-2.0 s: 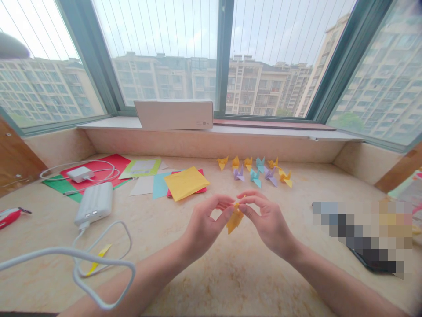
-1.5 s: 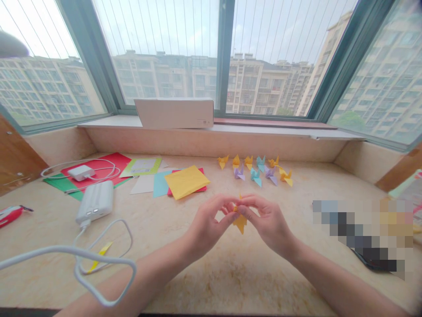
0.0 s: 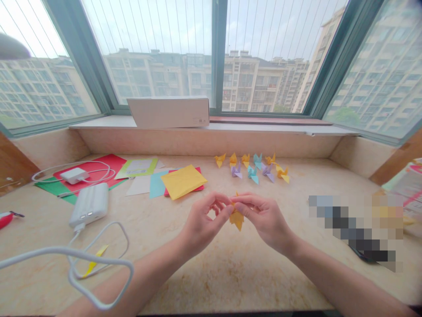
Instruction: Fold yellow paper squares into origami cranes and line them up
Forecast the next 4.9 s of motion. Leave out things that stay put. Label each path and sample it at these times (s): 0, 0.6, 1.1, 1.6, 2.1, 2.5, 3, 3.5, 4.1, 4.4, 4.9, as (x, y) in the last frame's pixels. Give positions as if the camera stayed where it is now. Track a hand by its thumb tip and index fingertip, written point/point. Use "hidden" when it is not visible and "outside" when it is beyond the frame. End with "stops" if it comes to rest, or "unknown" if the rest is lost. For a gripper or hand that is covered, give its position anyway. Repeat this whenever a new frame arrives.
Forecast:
yellow origami crane: (237, 217) (238, 216) (236, 213) (240, 207) (239, 210) (236, 214) (236, 215) (235, 216) (236, 217) stops
left hand: (232, 208)/(231, 207) (234, 209)/(233, 205) (232, 207)/(230, 206) (233, 209)/(229, 207) (231, 209)/(230, 209) (231, 206)/(229, 198) (230, 205)/(231, 208) stops
right hand: (235, 206)/(230, 202) (236, 205)/(239, 194) (235, 207)/(233, 205) (236, 210)/(237, 211) (237, 210)/(238, 213) (235, 206)/(233, 209) (236, 204)/(233, 206) (235, 205)/(232, 209) stops

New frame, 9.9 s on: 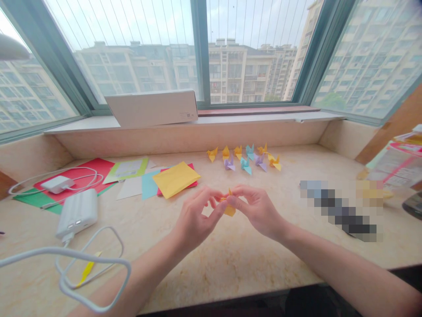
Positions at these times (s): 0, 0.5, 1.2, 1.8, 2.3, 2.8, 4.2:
yellow origami crane: (229, 207) (228, 205) (227, 196) (224, 193) (224, 194) (225, 194) (230, 203)
left hand: (225, 201)/(223, 202) (220, 197)/(220, 206) (225, 197)/(222, 188) (222, 195)/(220, 197) (223, 198)/(218, 203) (225, 199)/(218, 205) (226, 199)/(221, 198)
right hand: (227, 199)/(224, 201) (228, 197)/(227, 199) (230, 194)/(228, 193) (228, 195)/(227, 192) (230, 195)/(228, 195) (230, 195)/(226, 191) (229, 196)/(224, 191)

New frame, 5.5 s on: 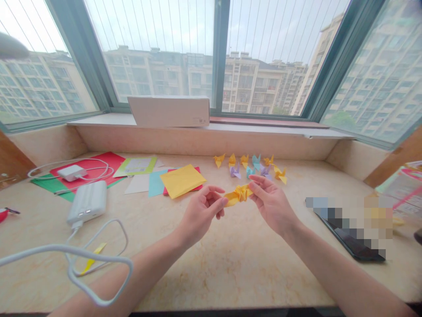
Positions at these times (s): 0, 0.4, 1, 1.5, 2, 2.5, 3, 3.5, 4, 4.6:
yellow origami crane: (239, 195) (236, 196) (239, 206) (243, 201) (235, 194) (232, 201) (233, 209) (239, 201) stops
left hand: (228, 198)/(224, 196) (232, 200)/(230, 205) (239, 211)/(238, 220) (238, 213)/(233, 222) (234, 203)/(232, 211) (225, 200)/(227, 203) (229, 204)/(229, 208) (237, 213)/(228, 191) (240, 213)/(230, 193) (238, 209)/(235, 216)
right hand: (250, 184)/(250, 178) (246, 187)/(245, 184) (239, 196)/(241, 196) (249, 185)/(250, 180) (242, 196)/(239, 194) (240, 197)/(240, 202) (242, 192)/(234, 203) (244, 190)/(242, 198) (248, 187)/(246, 193) (247, 184)/(245, 193)

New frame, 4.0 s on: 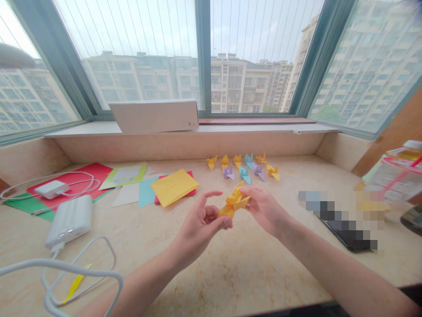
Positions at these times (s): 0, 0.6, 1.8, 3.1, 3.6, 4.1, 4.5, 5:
yellow origami crane: (235, 203) (234, 205) (224, 202) (206, 179) (215, 173) stops
left hand: (233, 217)/(222, 197) (231, 213)/(228, 220) (227, 208)/(230, 215) (200, 179)/(201, 180) (213, 172)/(211, 168) unknown
right hand: (240, 189)/(239, 196) (239, 186)/(237, 195) (229, 201)/(231, 208) (234, 196)/(234, 205) stops

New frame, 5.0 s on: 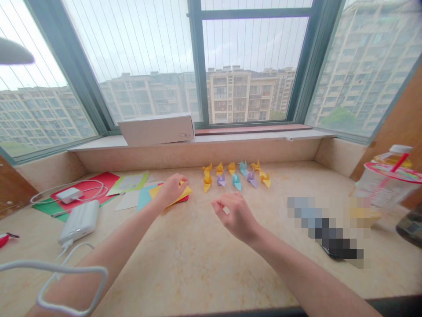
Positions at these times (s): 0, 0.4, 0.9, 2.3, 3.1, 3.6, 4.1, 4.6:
yellow paper square: (173, 193) (167, 190) (163, 184) (192, 195) (192, 202) (190, 207) stops
left hand: (187, 183)/(188, 184) (181, 202)/(180, 201) (171, 184)/(173, 192) (191, 192)/(192, 195) (187, 190)/(189, 188) (185, 190)/(187, 191) (187, 190)/(187, 193) (182, 187)/(187, 190)
right hand: (215, 204)/(214, 212) (215, 205)/(217, 214) (215, 206)/(216, 215) (220, 192)/(219, 192) (219, 194)/(221, 195) (217, 198)/(218, 199) stops

